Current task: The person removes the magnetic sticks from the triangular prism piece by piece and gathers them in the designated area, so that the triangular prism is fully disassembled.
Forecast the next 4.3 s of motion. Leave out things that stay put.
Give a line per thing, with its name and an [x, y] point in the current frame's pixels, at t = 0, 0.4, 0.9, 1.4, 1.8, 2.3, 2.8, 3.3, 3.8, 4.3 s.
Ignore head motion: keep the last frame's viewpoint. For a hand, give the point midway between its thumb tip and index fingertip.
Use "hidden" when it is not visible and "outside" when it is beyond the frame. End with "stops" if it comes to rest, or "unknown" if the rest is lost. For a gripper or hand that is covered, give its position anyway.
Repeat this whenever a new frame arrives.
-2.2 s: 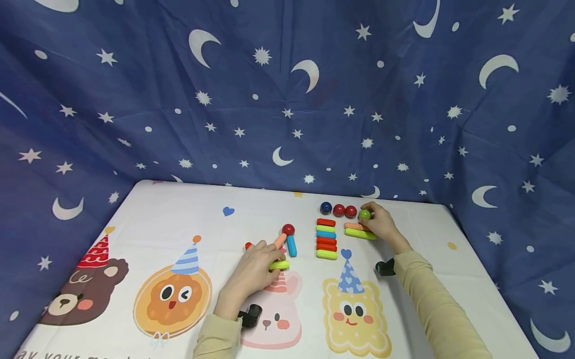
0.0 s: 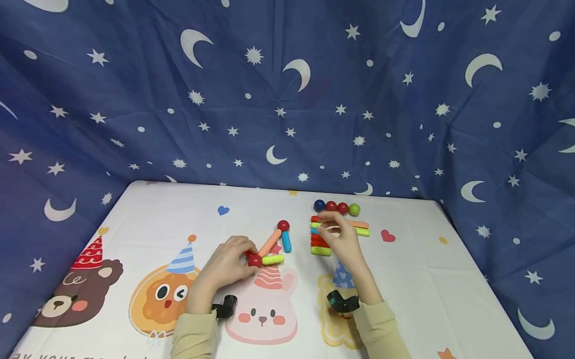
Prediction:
short yellow magnetic stick: [273, 259] [273, 255] [275, 256] [274, 259] [274, 260] [274, 260] [274, 260] [276, 261] [285, 261] [320, 258]
right hand: [316, 221] [283, 245] [269, 256] [264, 260] [264, 260] [264, 259] [264, 259] [264, 262] [275, 261] [317, 256]

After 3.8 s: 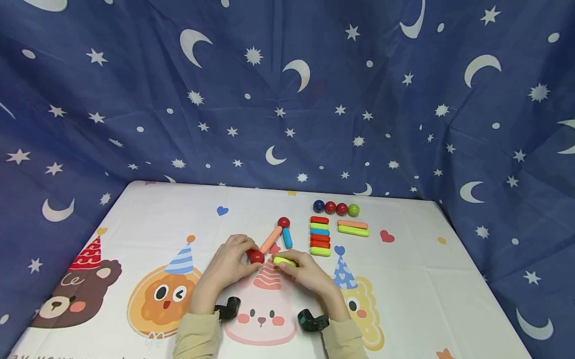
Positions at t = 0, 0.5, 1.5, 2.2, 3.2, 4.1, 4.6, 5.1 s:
short yellow magnetic stick: [284, 261] [320, 258] [323, 257] [321, 257] hidden [320, 258] stops
short red magnetic stick: hidden hidden [242, 238] [243, 237] [246, 222] [248, 221] [249, 220] [259, 209]
red magnetic ball: [257, 257] [255, 255] [248, 248] [248, 248] [243, 239] stops
short blue magnetic stick: [287, 238] [286, 238] [284, 238] [284, 238] [280, 243] [276, 248] stops
long peach magnetic stick: [270, 239] [269, 239] [267, 236] [266, 236] [264, 235] stops
left hand: [259, 258] [257, 256] [246, 238] [247, 251] [246, 236] stops
right hand: [274, 261] [316, 256] [327, 257] [327, 257] [264, 217] [245, 217] [246, 216] [256, 205]

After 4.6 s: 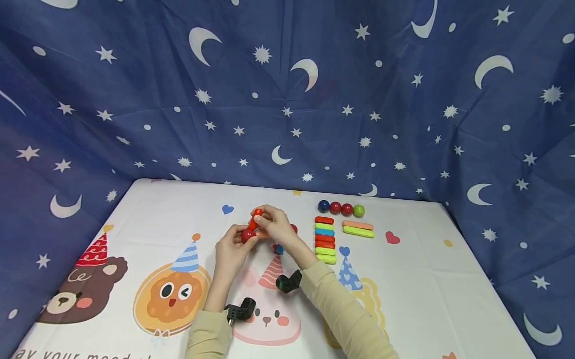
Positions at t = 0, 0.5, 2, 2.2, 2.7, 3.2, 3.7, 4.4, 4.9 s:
short red magnetic stick: [254, 219] [265, 209] [333, 246] [334, 256] [330, 268] stops
red magnetic ball: [248, 234] [247, 237] [245, 243] [244, 245] [239, 253] [263, 267] [281, 267] [291, 263] [291, 263]
red magnetic ball: [294, 228] hidden [290, 229] [288, 229] [274, 225] [275, 224] [276, 223] [272, 225] [247, 238]
short blue magnetic stick: [280, 248] [280, 248] [283, 244] [283, 243] [275, 240] [284, 239] [288, 234] [286, 232] [266, 238]
long peach magnetic stick: [264, 234] [267, 235] [268, 236] [267, 237] [258, 239] [269, 245] [278, 244] [281, 244] [273, 255]
left hand: [252, 233] [251, 233] [247, 242] [246, 245] [242, 255] [264, 270] [276, 270] [274, 248] [276, 255]
right hand: [251, 215] [261, 205] [332, 248] [331, 258] [329, 270] [335, 268] [332, 265] [281, 258] [281, 264]

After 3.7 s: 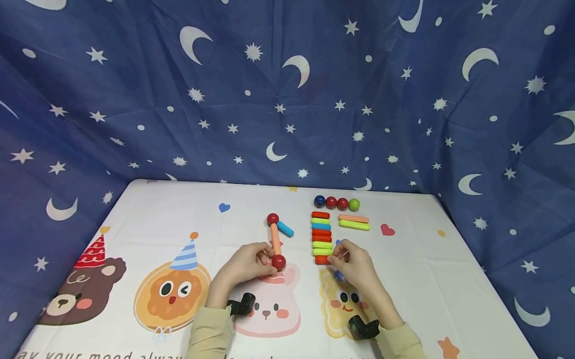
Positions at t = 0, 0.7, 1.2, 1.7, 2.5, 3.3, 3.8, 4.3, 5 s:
red magnetic ball: [279, 262] [288, 258] [288, 258] [288, 258] [297, 256] [367, 207] [371, 198] [368, 206] [366, 206]
red magnetic ball: [272, 219] [268, 221] [244, 234] [244, 235] stops
short blue magnetic stick: [285, 229] [283, 227] [263, 234] stops
long peach magnetic stick: [275, 239] [277, 239] [270, 250] [270, 251] [268, 249] stops
left hand: [273, 265] [271, 243] [273, 251] [273, 251] [272, 249] [268, 251] [269, 251] [252, 235] [244, 234]
right hand: [328, 258] [278, 253] [279, 259] [280, 259] [288, 256] [360, 204] [367, 197] [364, 205] [364, 205]

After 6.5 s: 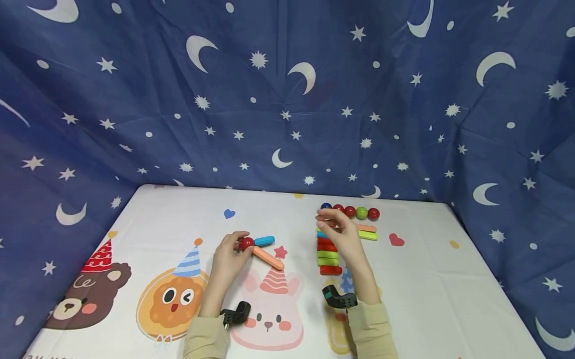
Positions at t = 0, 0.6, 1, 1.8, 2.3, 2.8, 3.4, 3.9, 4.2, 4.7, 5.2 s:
short blue magnetic stick: [264, 240] [267, 241] [276, 241] [274, 242] [274, 239] [283, 232] [312, 242] [333, 268] [334, 279] stops
right hand: [317, 217] [271, 229] [266, 238] [264, 239] [264, 238] [273, 231] [309, 240] [335, 266] [339, 276] [340, 276] [341, 268]

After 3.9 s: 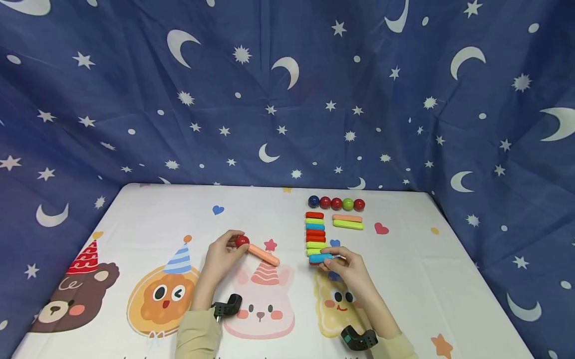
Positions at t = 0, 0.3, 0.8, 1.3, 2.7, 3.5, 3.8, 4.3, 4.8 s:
long peach magnetic stick: [263, 255] [265, 256] [265, 256] [264, 256] [262, 257] [263, 256] [263, 256] [263, 256] [285, 233]
right hand: [322, 256] [327, 265] [327, 266] [329, 258] [253, 254] [253, 252] [252, 253] [252, 249] [279, 230]

